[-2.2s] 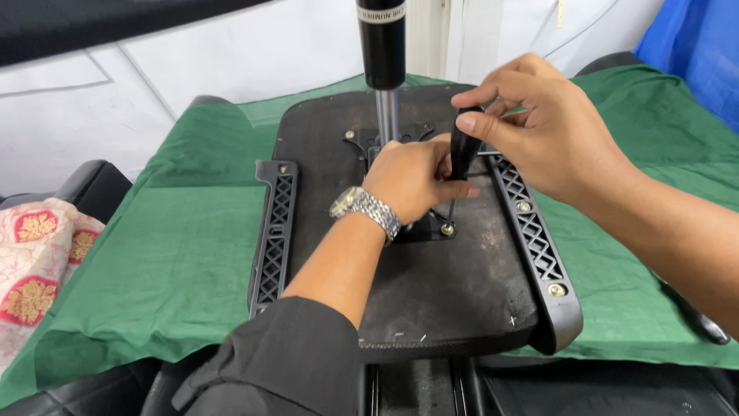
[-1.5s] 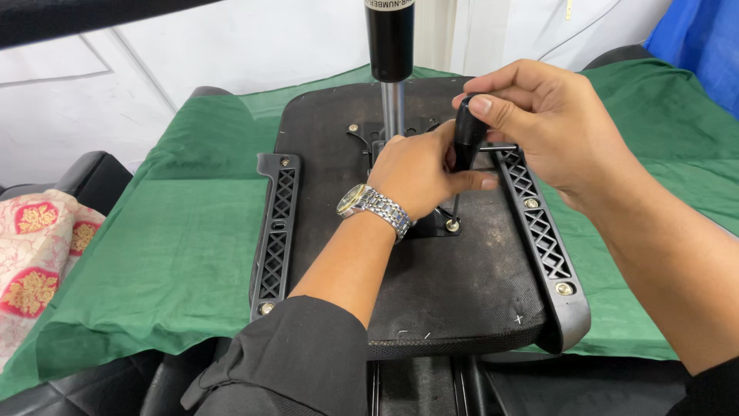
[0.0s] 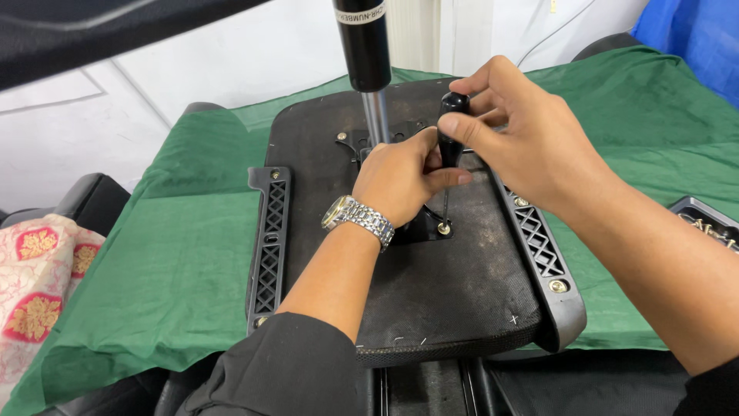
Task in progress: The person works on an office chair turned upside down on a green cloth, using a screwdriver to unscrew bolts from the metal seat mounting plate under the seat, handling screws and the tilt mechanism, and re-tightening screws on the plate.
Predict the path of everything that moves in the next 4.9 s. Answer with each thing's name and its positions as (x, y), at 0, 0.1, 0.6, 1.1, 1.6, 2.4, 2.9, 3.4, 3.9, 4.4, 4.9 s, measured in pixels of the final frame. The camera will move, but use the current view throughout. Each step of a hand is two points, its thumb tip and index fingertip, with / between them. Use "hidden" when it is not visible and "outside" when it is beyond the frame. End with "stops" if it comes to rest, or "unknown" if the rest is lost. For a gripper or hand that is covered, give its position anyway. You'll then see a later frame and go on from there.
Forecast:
black-handled screwdriver: (450, 150) (449, 154) (452, 152) (457, 158) (450, 157) (451, 148) (438, 134) (441, 141) (446, 143) (445, 147) (449, 149)
left hand: (471, 180)/(430, 170) (474, 185)/(435, 167) (470, 181)/(437, 171) (480, 187)/(435, 177) (475, 186)/(425, 182) (477, 180)/(439, 165) (465, 144)/(437, 151) (467, 150)/(429, 158) (465, 159)/(430, 158) (465, 162)/(436, 157) (465, 166)/(438, 161)
right hand: (450, 125)/(465, 92) (439, 136)/(460, 96) (458, 131)/(452, 98) (449, 126)/(466, 103) (463, 126)/(442, 103) (507, 98)/(490, 82) (438, 234)/(464, 220) (441, 224)/(448, 218) (438, 217)/(452, 212) (443, 223)/(449, 208) (439, 221)/(444, 209)

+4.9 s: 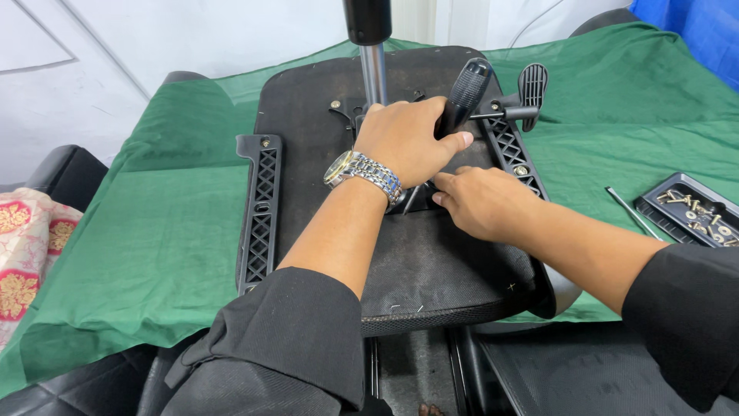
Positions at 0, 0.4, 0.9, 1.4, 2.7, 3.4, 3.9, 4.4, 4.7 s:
left hand: (468, 138)/(439, 133) (468, 138)/(440, 135) (470, 139)/(442, 138) (470, 142)/(442, 140) (470, 142)/(439, 135) (482, 135)/(433, 126) (482, 150)/(436, 134) (474, 148)/(450, 140) (488, 152)/(437, 139)
right hand: (437, 197)/(442, 186) (438, 199)/(456, 192) (451, 200)/(438, 179) (443, 191)/(451, 176) (446, 202)/(448, 183) (446, 75)/(448, 30) (457, 89)/(432, 60) (455, 71)/(431, 64) (451, 80)/(450, 65)

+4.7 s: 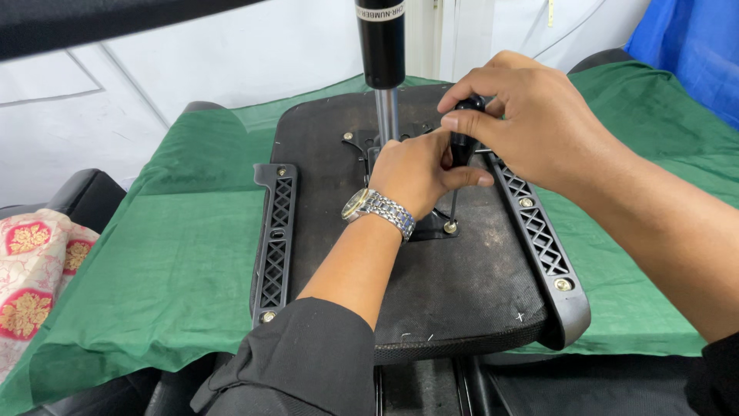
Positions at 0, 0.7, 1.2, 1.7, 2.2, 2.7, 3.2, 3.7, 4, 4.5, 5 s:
left hand: (492, 185)/(443, 170) (488, 185)/(443, 170) (484, 181)/(442, 167) (485, 177)/(441, 171) (478, 184)/(438, 172) (483, 180)/(445, 166) (481, 182)/(448, 167) (489, 188)/(440, 178) (465, 179)/(444, 175) (477, 182)/(449, 166) (483, 186)/(443, 172)
right hand: (456, 119)/(455, 105) (468, 112)/(471, 94) (468, 119)/(458, 93) (448, 116)/(452, 101) (456, 122)/(449, 83) (471, 122)/(462, 89) (464, 117)/(456, 74) (456, 110)/(470, 96) (485, 108)/(460, 95) (473, 107)/(450, 85) (465, 111)/(461, 80)

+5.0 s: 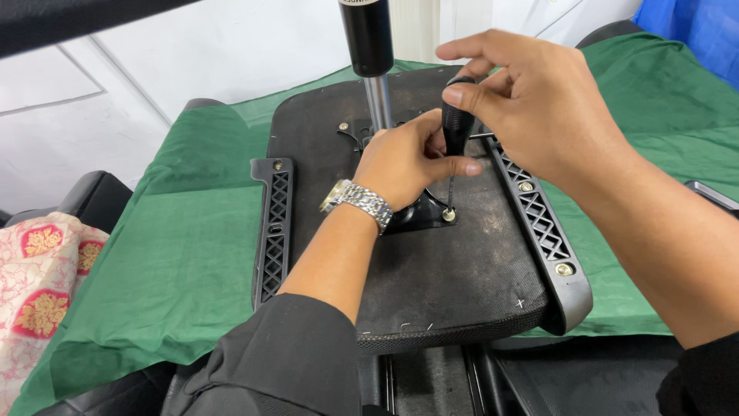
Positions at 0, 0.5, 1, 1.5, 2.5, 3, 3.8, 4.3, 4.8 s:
left hand: (477, 171)/(436, 159) (475, 167)/(434, 156) (481, 168)/(428, 157) (475, 168)/(432, 159) (468, 169)/(429, 158) (459, 152)/(438, 155) (472, 162)/(437, 152) (482, 171)/(435, 161) (478, 166)/(431, 161)
right hand: (453, 94)/(447, 60) (451, 101)/(447, 62) (447, 92)/(436, 73) (446, 97)/(434, 78) (459, 93)/(444, 77) (452, 92)/(459, 61) (452, 88)/(452, 62) (438, 102)/(455, 80) (467, 93)/(447, 80)

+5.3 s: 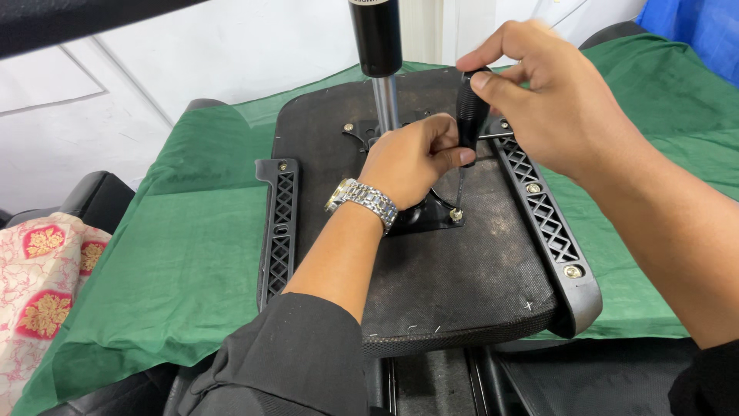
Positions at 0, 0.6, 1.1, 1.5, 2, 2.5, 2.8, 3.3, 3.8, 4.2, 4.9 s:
black-handled screwdriver: (468, 134) (460, 135) (465, 135) (458, 137) (459, 137) (445, 119) (451, 120) (456, 123) stops
left hand: (475, 158)/(442, 158) (477, 162)/(432, 159) (477, 163)/(434, 157) (481, 158)/(457, 152) (480, 170)/(447, 158) (456, 135)/(430, 148) (460, 140)/(436, 153) (463, 144)/(438, 156) (460, 145)/(438, 153) stops
right hand: (475, 78)/(472, 70) (456, 93)/(450, 80) (467, 80)/(453, 67) (471, 95)/(446, 75) (479, 82)/(470, 28) (437, 214)/(462, 217) (443, 214)/(445, 198) (442, 215)/(454, 196) (447, 219)/(446, 196) (451, 219)/(446, 201) (444, 219)/(447, 205)

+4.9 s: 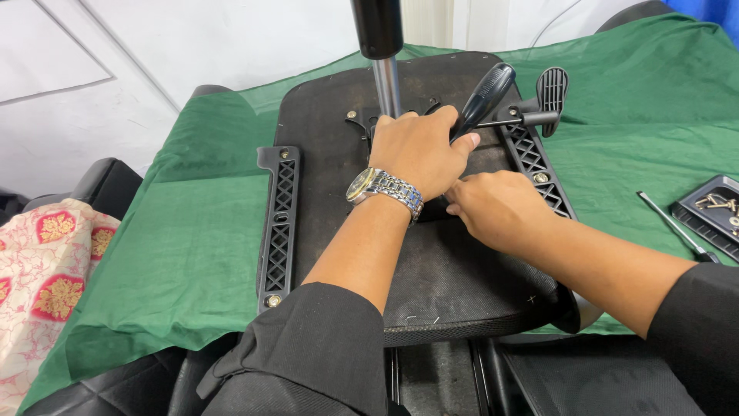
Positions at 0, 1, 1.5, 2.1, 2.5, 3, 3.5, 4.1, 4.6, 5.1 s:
black-handled screwdriver: (471, 114) (476, 117) (475, 120) (473, 122) (475, 126) (478, 118) (478, 118) (481, 98) (507, 185) (458, 246)
brass bolt with washer: hidden hidden hidden (459, 206) (461, 206) (463, 207) (486, 200) (495, 199) hidden hidden
left hand: (476, 139)/(450, 147) (478, 143)/(453, 150) (478, 142)/(452, 148) (476, 145)/(451, 149) (477, 149)/(453, 148) (478, 146)/(454, 145) (476, 146)/(452, 143) (487, 125)/(464, 122) (519, 205)/(489, 211) (488, 245)/(470, 259)
right hand: (454, 210)/(457, 196) (453, 206)/(472, 205) (460, 210)/(462, 198) (453, 217)/(462, 206) (456, 214)/(465, 211) (468, 219)/(454, 200) (478, 214)/(480, 187) (488, 209)/(495, 194) (511, 212)/(507, 206) (493, 264)/(484, 228)

